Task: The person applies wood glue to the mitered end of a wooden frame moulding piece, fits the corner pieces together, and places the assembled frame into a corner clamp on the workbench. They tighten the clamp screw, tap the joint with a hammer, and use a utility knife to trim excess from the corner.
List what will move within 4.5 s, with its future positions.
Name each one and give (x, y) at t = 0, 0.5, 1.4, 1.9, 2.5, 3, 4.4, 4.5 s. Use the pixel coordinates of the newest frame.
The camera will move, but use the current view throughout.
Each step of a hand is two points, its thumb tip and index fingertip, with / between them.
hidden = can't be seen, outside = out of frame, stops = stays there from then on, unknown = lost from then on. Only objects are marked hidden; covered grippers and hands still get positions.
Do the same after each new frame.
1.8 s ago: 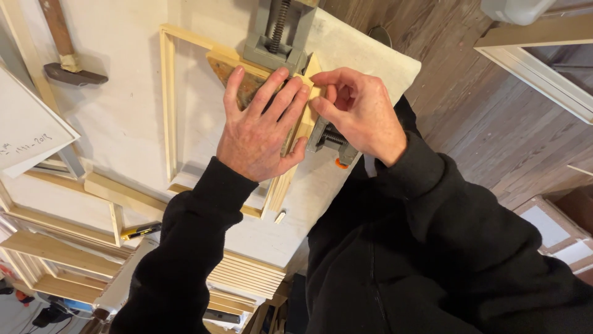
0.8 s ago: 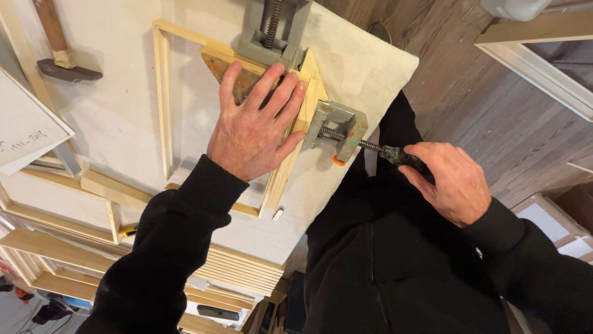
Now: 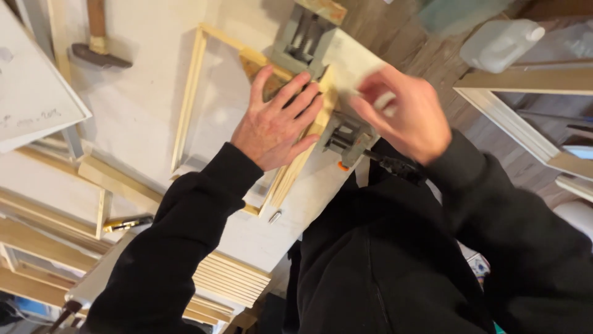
rectangular light wooden frame: (248, 125) (250, 120) (248, 119) (241, 122) (236, 120) (235, 123) (232, 126) (240, 126)
black clamp screw handle: (398, 167) (399, 166) (401, 165) (395, 158) hidden hidden (386, 166) (387, 167)
left hand: (319, 137)/(316, 95) (322, 136)/(316, 93) (322, 137)/(318, 91) (315, 131)/(315, 91) (315, 126)/(318, 90) (310, 128)/(314, 90) (312, 131)/(312, 95) (316, 134)/(314, 95)
right hand: (353, 103)/(364, 89) (384, 157)/(395, 136) (408, 164)/(398, 156) (392, 166)/(390, 154) (363, 119)/(375, 77) (336, 119)/(331, 69) (370, 167)/(386, 173) (377, 174)/(383, 174)

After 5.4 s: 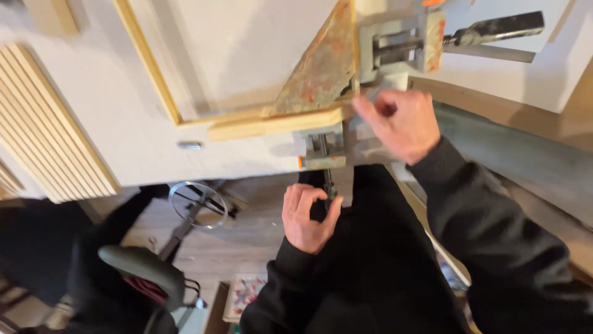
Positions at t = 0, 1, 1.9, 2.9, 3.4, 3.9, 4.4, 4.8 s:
black clamp screw handle: (331, 195) (322, 207) (307, 199) (325, 198) (257, 256) stops
black clamp screw handle: (502, 29) (502, 29) (502, 29) (483, 19) (499, 5) stops
small metal strip of nails: (190, 145) (190, 145) (190, 145) (190, 145) (206, 165) (227, 190) (217, 197) (215, 205)
left hand: (338, 198)/(322, 197) (356, 111)/(357, 97) (324, 180)/(298, 166) (352, 177)/(350, 179) (211, 148)/(207, 139) (212, 200)/(223, 190) (206, 206)/(216, 200) (212, 209)/(217, 205)
right hand: (362, 108)/(384, 128) (372, 93)/(377, 98) (361, 87)/(383, 93) (468, 42)/(489, 29) (328, 147)/(322, 136) (205, 207)/(190, 197) (213, 210)/(197, 199) (216, 214)/(203, 203)

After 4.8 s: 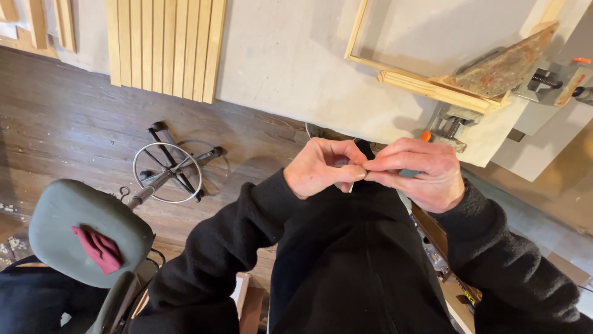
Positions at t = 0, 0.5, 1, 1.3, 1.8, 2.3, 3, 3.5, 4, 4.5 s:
wooden-handled hammer: hidden hidden hidden hidden hidden hidden (540, 68) (537, 66) (587, 91) (529, 138)
small metal strip of nails: (365, 170) (377, 167) (314, 93) (335, 93) stops
left hand: (361, 172)/(363, 170) (367, 167)/(374, 165) (322, 104)/(326, 90) (416, 127)/(419, 114) (489, 120)/(497, 113) (486, 111)/(497, 105) (491, 103)/(498, 97) (494, 102)/(501, 95) (494, 102)/(504, 95) (492, 109)/(502, 101)
right hand: (375, 179)/(373, 164) (394, 163)/(396, 159) (419, 129)/(410, 133) (439, 129)/(434, 125) unknown

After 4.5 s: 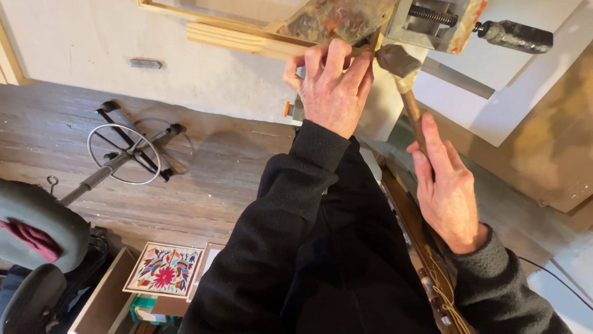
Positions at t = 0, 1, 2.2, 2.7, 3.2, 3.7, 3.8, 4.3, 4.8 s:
wooden-handled hammer: (410, 104) (449, 120) (476, 98) (428, 96) (453, 87) (564, 22) outside hidden hidden
left hand: (366, 67)/(367, 56) (368, 71)/(369, 67) (371, 52)/outside (370, 48)/outside (369, 50)/outside (364, 69)/outside (368, 97)/(342, 11) (327, 155)/(308, 155) (331, 155)/(320, 170)
right hand: (420, 154)/(429, 115) (442, 173)/(459, 137) (433, 171)/(439, 173) (427, 159)/(435, 160) (434, 157)/(442, 161) (551, 106)/(530, 111) (592, 36)/(592, 37) outside (483, 42)/(508, 42)

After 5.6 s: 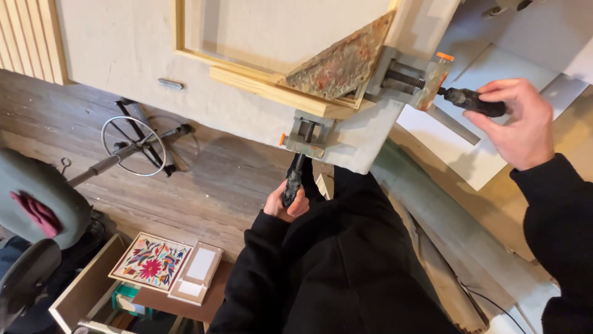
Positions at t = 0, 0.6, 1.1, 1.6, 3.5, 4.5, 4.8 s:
rectangular light wooden frame: (283, 32) (283, 32) (283, 32) (283, 32) outside stops
paint-stained triangular plate: (345, 67) (345, 67) (345, 67) (332, 46) outside stops
black clamp screw handle: (292, 188) (287, 187) hidden hidden hidden (290, 151) (290, 151)
black clamp screw handle: (476, 102) (468, 104) (469, 76) stops
left hand: (284, 177)/(296, 199) (277, 186)/(296, 188) (311, 103)/(271, 63) (323, 87)/(291, 21) outside outside outside
right hand: (469, 113)/(483, 100) (473, 118)/(477, 99) (493, 94)/(510, 76) (453, 40)/(455, 24) outside outside/(82, 7) (100, 6)/(106, 5)

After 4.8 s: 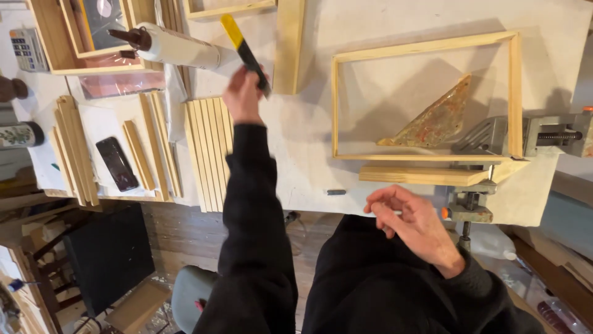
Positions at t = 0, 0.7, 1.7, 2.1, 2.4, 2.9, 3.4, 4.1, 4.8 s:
yellow and black utility knife: (245, 54) outside (587, 220) outside (579, 224) (585, 232) outside (291, 159) (301, 128)
left hand: (254, 73)/(250, 63) (497, 190)/(515, 171) (498, 185)/(516, 168) (501, 188)/(520, 170) (500, 186)/(518, 169) (495, 189)/(517, 171) (519, 235)/(505, 223) (294, 253)/(308, 270) (345, 130)/(332, 110)
right hand: (376, 210)/(368, 204) (557, 191)/(575, 184) (542, 188)/(552, 174) (543, 182)/(551, 170) (541, 190)/(550, 178) (544, 198)/(552, 187) (535, 216)/(532, 207) (310, 137)/(320, 131) (571, 21)/outside

